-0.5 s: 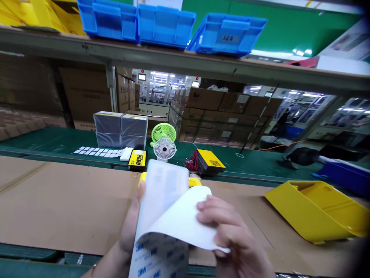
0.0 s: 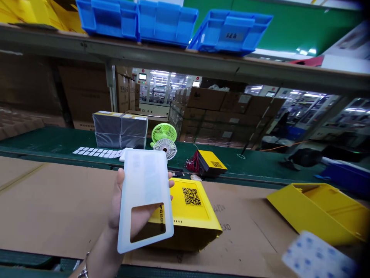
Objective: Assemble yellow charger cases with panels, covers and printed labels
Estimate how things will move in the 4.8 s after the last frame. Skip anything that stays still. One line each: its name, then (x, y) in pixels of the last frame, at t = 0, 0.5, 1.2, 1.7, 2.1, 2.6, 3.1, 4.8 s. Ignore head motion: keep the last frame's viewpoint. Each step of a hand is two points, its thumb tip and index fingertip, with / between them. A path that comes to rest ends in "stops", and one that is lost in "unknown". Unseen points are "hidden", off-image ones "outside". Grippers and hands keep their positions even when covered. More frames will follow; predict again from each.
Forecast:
yellow charger case: (188, 212) (188, 212) (188, 212) (188, 212) (188, 212) (188, 212) (188, 212) (231, 215)
printed label cover with window: (146, 199) (163, 218) (175, 196) (178, 196) (176, 199) (175, 198) (170, 199) (225, 232)
left hand: (122, 168)/(155, 164) (139, 182)/(169, 178) (174, 224)/(172, 183) (178, 225)/(176, 186) (168, 217)/(169, 183) (159, 208)/(156, 180) (170, 215)/(167, 180) (182, 215)/(186, 208)

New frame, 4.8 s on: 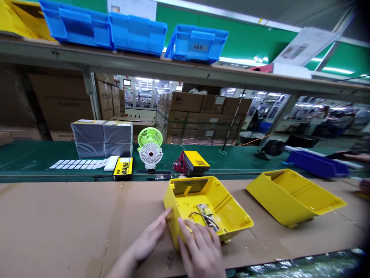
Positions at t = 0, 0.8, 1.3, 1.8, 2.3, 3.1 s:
yellow charger case: (205, 210) (273, 190) (268, 188) stops
yellow QR panel with wire: (197, 159) (197, 159) (197, 159) (193, 157) (142, 195) (137, 249)
left hand: (165, 219)/(170, 210) (152, 211)/(155, 211) (157, 214)/(158, 213) (158, 216)/(159, 214) (139, 205)/(152, 200) (145, 215)/(159, 216)
right hand: (183, 241)/(177, 220) (271, 199)/(282, 189) (199, 168)/(203, 161) (186, 165)/(190, 165) (163, 219)/(157, 210) (147, 199)/(142, 191)

